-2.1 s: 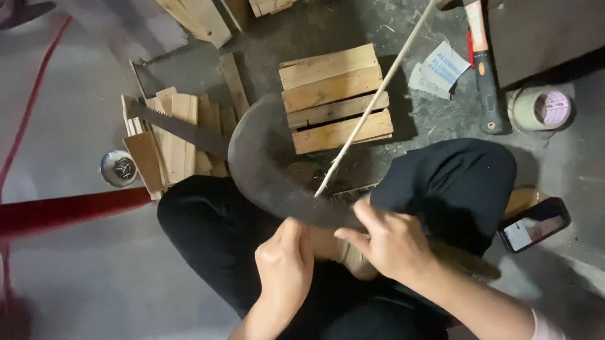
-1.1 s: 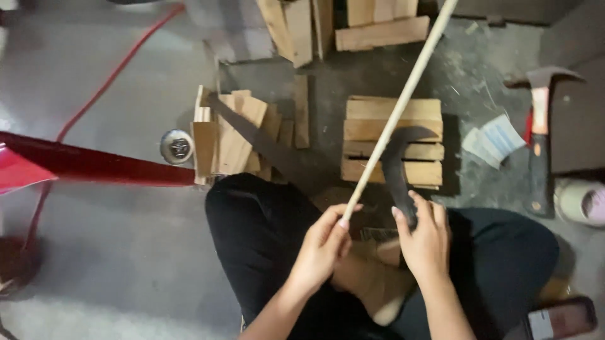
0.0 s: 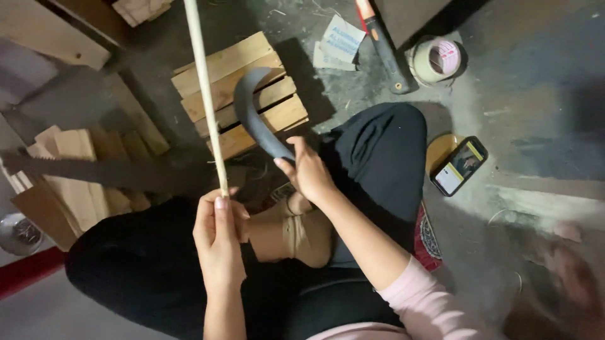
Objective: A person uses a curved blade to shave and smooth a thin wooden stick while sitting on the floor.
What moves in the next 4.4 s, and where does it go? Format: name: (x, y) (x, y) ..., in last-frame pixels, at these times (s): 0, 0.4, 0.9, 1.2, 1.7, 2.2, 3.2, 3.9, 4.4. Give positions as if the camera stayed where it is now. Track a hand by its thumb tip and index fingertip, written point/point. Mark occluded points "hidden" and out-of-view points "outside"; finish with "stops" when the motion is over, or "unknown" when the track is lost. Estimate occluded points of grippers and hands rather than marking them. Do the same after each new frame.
thin wooden stick: (212, 125) (117, 139) (253, 121) (273, 128) (288, 128) (296, 123) (289, 116) (294, 125) (284, 129)
curved blade with wooden handle: (288, 159) (320, 166) (307, 238) (287, 231) (290, 217) (308, 223) (304, 223) (303, 228) (306, 174)
left hand: (219, 199)/(234, 192) (161, 202)/(173, 191) (255, 214)/(255, 190) (266, 219)/(264, 196) (264, 224)/(269, 210) (266, 221)/(271, 206) (273, 223)/(276, 244) (270, 231)/(279, 238) (265, 222)/(275, 198)
right hand: (280, 160)/(290, 140) (309, 170)/(306, 151) (296, 251)/(289, 230) (283, 244)/(275, 211) (279, 222)/(288, 191) (287, 235)/(300, 210) (298, 236)/(307, 203) (296, 240)/(312, 215) (315, 189)/(335, 176)

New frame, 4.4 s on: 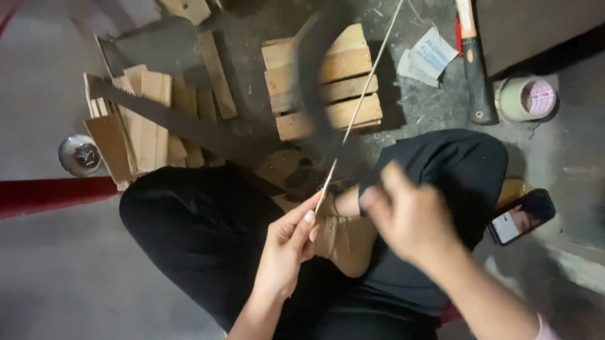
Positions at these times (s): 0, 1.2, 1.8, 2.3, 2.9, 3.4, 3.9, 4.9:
thin wooden stick: (350, 129) (354, 136) (253, 134) (315, 140) (351, 156) (329, 153) (323, 126) (351, 129)
curved blade with wooden handle: (364, 178) (372, 175) (382, 155) (361, 155) (376, 168) (376, 168) (376, 168) (365, 224)
left hand: (312, 215)/(324, 194) (303, 233)/(313, 214) (247, 221)/(249, 199) (293, 218)/(292, 197) (295, 228)/(298, 209) (270, 222)/(276, 205) (289, 209)/(300, 192) (321, 219)/(329, 213)
right hand: (367, 194)/(390, 187) (371, 178)/(395, 183) (371, 159)/(391, 148) (344, 154)/(372, 150) (367, 158)/(360, 159) (462, 185)/(462, 181) (406, 207)/(419, 179) (347, 236)/(363, 220)

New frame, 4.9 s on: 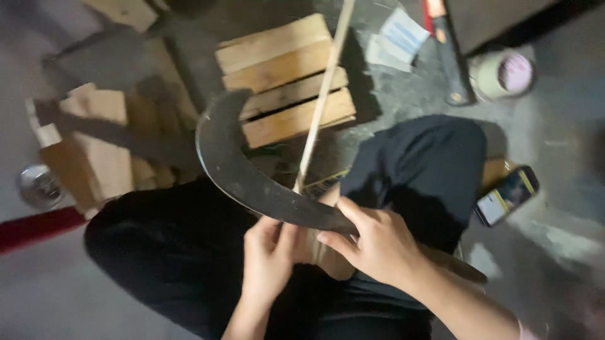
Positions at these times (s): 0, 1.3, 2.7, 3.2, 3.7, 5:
thin wooden stick: (315, 123) (310, 124) (302, 120) (300, 129) (260, 137) (314, 89)
curved blade with wooden handle: (340, 222) (322, 217) (314, 194) (316, 201) (393, 105) (331, 154)
left hand: (296, 222)/(304, 215) (278, 235)/(287, 236) (269, 237)/(274, 204) (270, 234)/(282, 210) (242, 251)/(250, 228) (256, 205)/(207, 178)
right hand: (324, 237)/(340, 218) (312, 227)/(327, 208) (312, 206)/(343, 195) (314, 216)/(345, 201) (385, 107)/(391, 110) (348, 134)/(342, 127)

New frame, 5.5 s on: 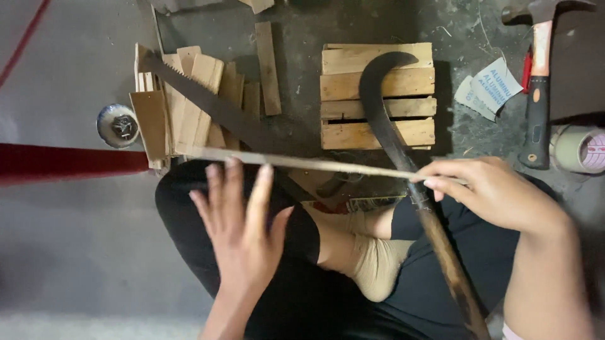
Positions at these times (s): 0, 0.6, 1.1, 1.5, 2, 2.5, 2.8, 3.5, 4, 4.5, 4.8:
thin wooden stick: (326, 166) (367, 160) (312, 138) (379, 140) (399, 147) (388, 176) (386, 177) (382, 174) (382, 169) (380, 173) (377, 178)
curved blade with wooden handle: (406, 170) (407, 165) (456, 193) (396, 249) (377, 238) (388, 223) (384, 227) (399, 214) (403, 209) (402, 226) (396, 219)
left hand: (287, 209)/(263, 168) (310, 212)/(316, 207) (296, 210)/(312, 195) (337, 224)/(346, 224) (344, 235)/(350, 242) (349, 239)/(360, 238) (347, 239)/(361, 238) (345, 232)/(361, 233) (343, 230)/(356, 235) (342, 239)/(359, 240) (340, 241)/(352, 231)
right hand: (433, 182)/(416, 178) (393, 164)/(417, 137) (470, 170)/(436, 173) (387, 260)/(392, 238) (357, 247)/(375, 232) (372, 230)/(387, 213) (371, 233)/(389, 221) (386, 220)/(408, 216) (396, 218)/(416, 209) (386, 230)/(403, 215) (385, 224)/(406, 215)

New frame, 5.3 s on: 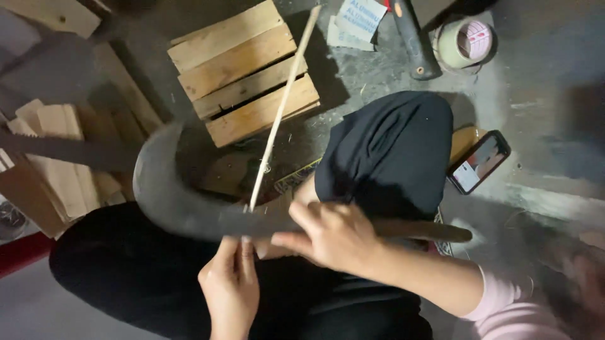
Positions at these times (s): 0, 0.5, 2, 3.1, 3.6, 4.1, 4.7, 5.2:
thin wooden stick: (268, 156) (273, 152) (265, 156) (234, 149) (268, 155) (351, 218) (259, 166) (207, 160)
curved blade with wooden handle: (288, 225) (287, 228) (297, 225) (309, 147) (309, 147) (309, 147) (309, 147) (305, 143)
left hand: (247, 244)/(249, 254) (251, 246)/(259, 245) (251, 248)/(260, 257) (234, 235)/(237, 215) (257, 242)/(269, 231) (309, 251)/(315, 259) (251, 224)/(261, 208) (212, 229)/(227, 205)
right hand: (276, 235)/(299, 211) (279, 245)/(290, 212) (286, 237)/(301, 206) (275, 149)/(269, 128) (265, 187)/(267, 187) (371, 214)/(370, 216) (403, 161)/(406, 145) (308, 144)/(310, 135)

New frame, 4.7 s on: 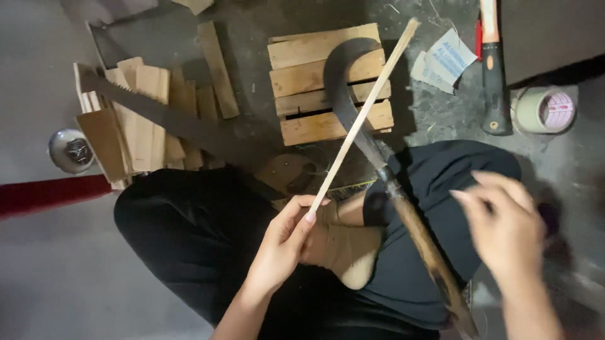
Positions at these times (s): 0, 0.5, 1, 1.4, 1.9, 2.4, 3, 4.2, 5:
thin wooden stick: (337, 163) (296, 144) (342, 173) (337, 185) (291, 192) (327, 143) (357, 155) (397, 161) (296, 126)
curved blade with wooden handle: (381, 167) (385, 155) (349, 224) (343, 226) (452, 132) (373, 153) (374, 163) stops
left hand: (314, 214)/(327, 203) (282, 206)/(299, 189) (310, 229)/(321, 215) (308, 234)/(314, 214) (276, 231)/(278, 209) (309, 195)/(319, 180) (334, 195)/(339, 184) (362, 207)/(367, 185) (307, 171)/(314, 157)
right hand: (468, 201)/(476, 187) (380, 157)/(382, 149) (336, 240)/(347, 216) (338, 229)/(351, 203) (430, 139)/(440, 146) (358, 146)/(373, 136) (410, 167)/(411, 171) (387, 171)/(378, 184) (503, 263)/(529, 226)

